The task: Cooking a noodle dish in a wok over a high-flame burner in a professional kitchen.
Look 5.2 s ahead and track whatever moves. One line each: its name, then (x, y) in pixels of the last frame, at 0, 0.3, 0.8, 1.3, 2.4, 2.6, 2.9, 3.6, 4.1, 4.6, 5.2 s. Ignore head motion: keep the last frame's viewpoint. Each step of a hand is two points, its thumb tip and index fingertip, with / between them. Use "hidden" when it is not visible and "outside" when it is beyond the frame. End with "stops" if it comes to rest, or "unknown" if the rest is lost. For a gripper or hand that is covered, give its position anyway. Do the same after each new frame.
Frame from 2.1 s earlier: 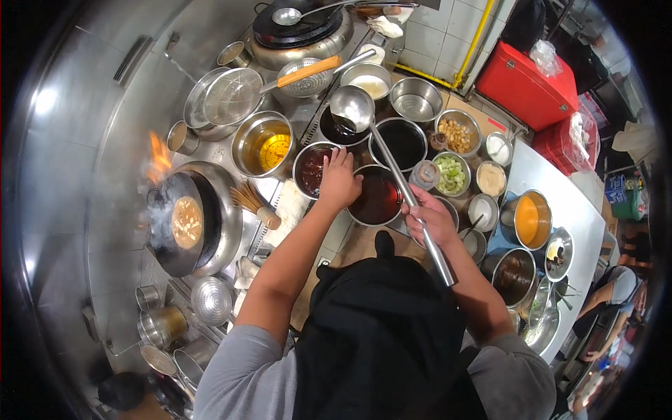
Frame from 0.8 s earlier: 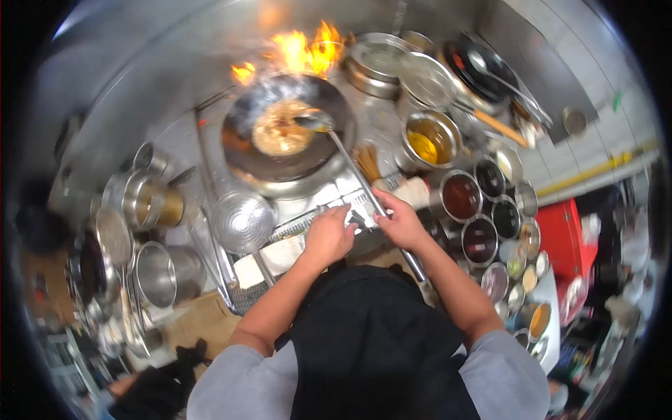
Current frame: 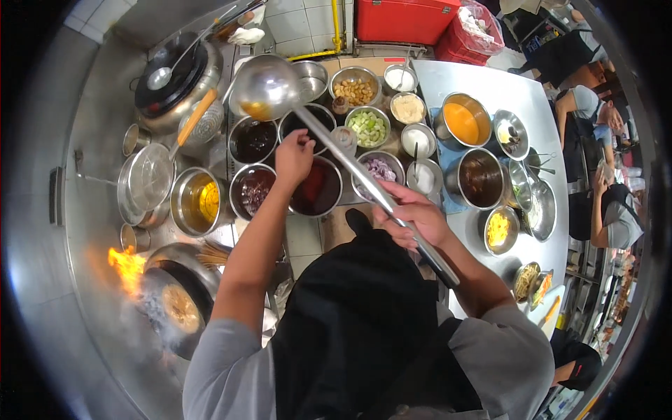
long steel ladle: (320, 134) (381, 104) (376, 99) (357, 124) (357, 120) (350, 119) (301, 147) (184, 294) (188, 339) (187, 341) (173, 290)
dark sauce squeeze bottle: (340, 106) (338, 109) (305, 112) (291, 161) (294, 173) (288, 178) (259, 207) (219, 343) (218, 345) (218, 344) (222, 352)
left hand: (313, 144)/(305, 135) (342, 120)/(330, 101) (312, 121)/(295, 107) (300, 164)/(284, 157) (304, 176)/(289, 169) (298, 181)/(283, 173) (268, 205)/(259, 201) (217, 337)/(214, 334) (210, 337)/(216, 335) (209, 337)/(217, 336) (226, 348)/(217, 346)
right hand: (397, 213)/(372, 184) (436, 184)/(418, 158) (444, 164)/(423, 141) (427, 167)/(407, 145) (437, 159)/(413, 139) (438, 153)/(412, 140) (413, 166)/(380, 155) (228, 297)/(213, 283) (218, 330)/(209, 320) (215, 331)/(207, 321) (206, 297)/(192, 285)

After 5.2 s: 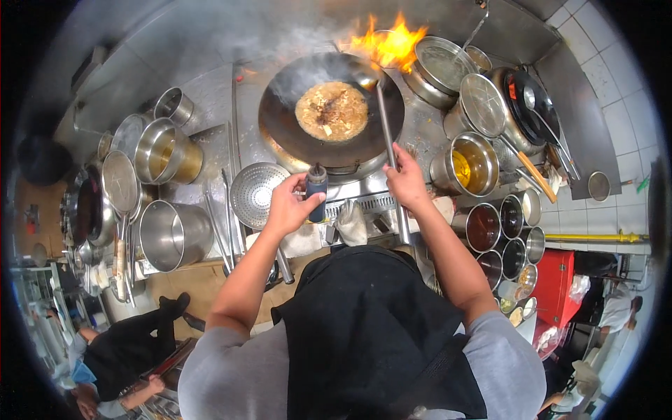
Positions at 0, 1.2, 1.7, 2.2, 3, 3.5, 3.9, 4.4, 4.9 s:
long steel ladle: (384, 121) (516, 208) (543, 318) (529, 329) (532, 300) (528, 295) (526, 291) stops
dark sauce squeeze bottle: (316, 191) (454, 225) (537, 269) (528, 275) stops
small metal seasoning spoon: hidden hidden (511, 340) (511, 340) (495, 328) (501, 339) (496, 337) (491, 335) (513, 325)
left hand: (323, 196)/(315, 179) (448, 225)/(450, 209) (530, 270)/(536, 259) (517, 277)/(528, 272) (535, 280)/(524, 284) (530, 275)/(520, 279) stops
right hand: (385, 170)/(391, 148) (491, 267)/(488, 238) (500, 357)/(508, 336) (498, 352)/(502, 336) (484, 327)/(481, 328) (490, 343)/(490, 343) (487, 338)/(487, 337) (477, 346)/(479, 343) (503, 329)/(503, 327)

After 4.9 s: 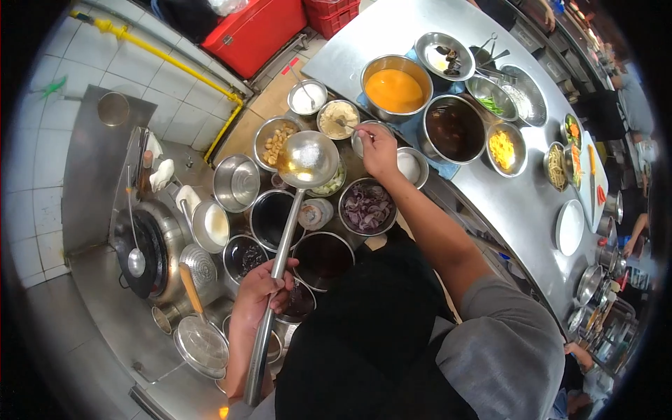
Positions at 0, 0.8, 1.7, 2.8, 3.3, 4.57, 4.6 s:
long steel ladle: (292, 218) (284, 208) (284, 196) (292, 184) (259, 227) (307, 398) (306, 399)
small metal seasoning spoon: (349, 126) (347, 131) (315, 106) (377, 141) hidden hidden hidden
left hand: (281, 285)/(295, 262) (279, 272)/(291, 251) (284, 254)/(297, 234) (291, 228)/(304, 207) (291, 237)/(286, 222) (340, 394)/(335, 396) (341, 394)/(336, 398)
right hand: (363, 131)/(360, 129) (365, 134)/(360, 133) (340, 110)/(335, 107) (386, 131)/(383, 130) (370, 246)/(350, 236) (319, 371)/(306, 375) (318, 373)/(306, 376)

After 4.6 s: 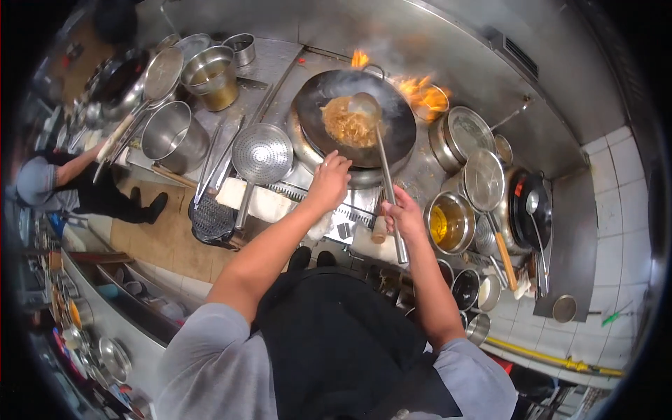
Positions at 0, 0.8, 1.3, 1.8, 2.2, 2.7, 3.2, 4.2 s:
long steel ladle: (381, 149) (375, 151) (398, 148) (242, 243) (208, 382) (226, 410) (206, 333) (412, 160)
steel bowl of cabbage and shredded carrot: outside outside outside outside outside outside (175, 371) (360, 115)
left hand: (345, 176)/(349, 166) (317, 233)/(314, 222) (287, 259)/(283, 246) (240, 310)/(236, 303) (231, 398)/(228, 394) outside (192, 375)/(193, 378) (341, 115)/(341, 111)
right hand: (385, 204)/(390, 184) (388, 195)/(384, 180) (402, 197)/(407, 174) (349, 280)/(322, 256) (265, 359)/(242, 351) (257, 373)/(245, 373) (316, 301)/(280, 303) (407, 230)/(417, 203)

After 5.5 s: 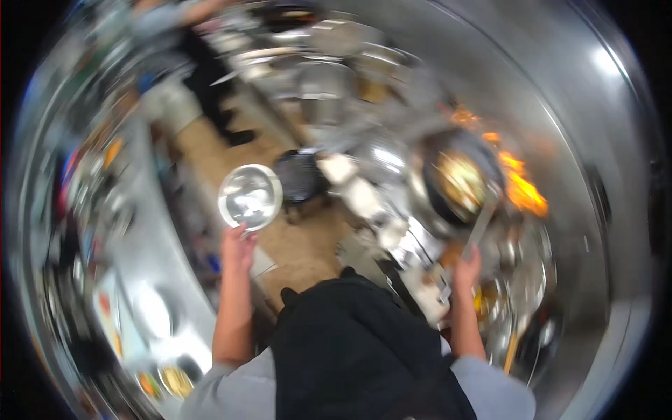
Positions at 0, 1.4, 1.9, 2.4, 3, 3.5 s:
long steel ladle: (481, 226) (286, 200) (427, 162) (473, 220) (488, 249) (478, 217)
steel bowl of cabbage and shredded carrot: (250, 197) (131, 219) (131, 219) (131, 219) hidden hidden
steel bowl of noodles: (176, 380) (174, 376) (136, 279) (429, 111) (487, 166) (479, 137)
left hand: (245, 223)/(241, 217) (186, 357)/(186, 360) (140, 296)/(145, 304) (382, 117)/(380, 114) (462, 158)/(462, 157) (437, 128)/(433, 125)
right hand: (456, 257)/(470, 243) (330, 251)/(313, 233) (417, 235)/(425, 211) (449, 259)/(463, 245) (438, 303)/(458, 292) (445, 279)/(462, 263)

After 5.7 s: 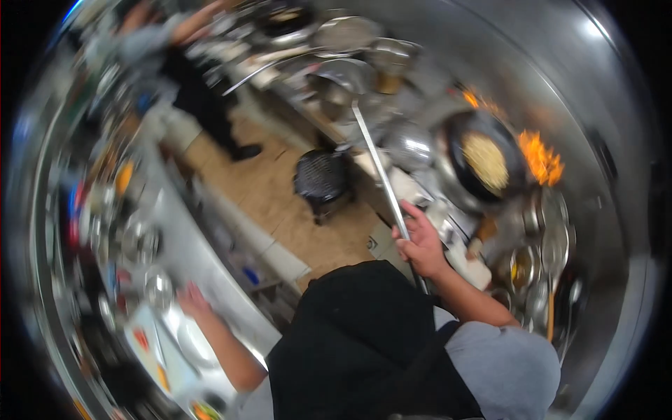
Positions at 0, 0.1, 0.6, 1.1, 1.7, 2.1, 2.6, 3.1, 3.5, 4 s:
long steel ladle: (370, 145) (417, 137) (529, 207) (537, 280) (535, 180) (519, 219) (499, 260) (489, 307) hidden hidden
left hand: (177, 292)/(183, 288) (206, 286)/(208, 283) (398, 221)/(401, 213) (458, 218)/(464, 214) (444, 200)/(450, 195) (407, 194)/(412, 189) (448, 234)/(454, 237) (438, 352)/(440, 357) outside outside
right hand: (400, 243)/(404, 202) (416, 243)/(421, 205) (487, 256)/(503, 241) (490, 308)/(504, 303) (518, 233)/(522, 224) (483, 243)/(496, 244) (445, 269)/(458, 269) (416, 402)/(416, 407) outside outside

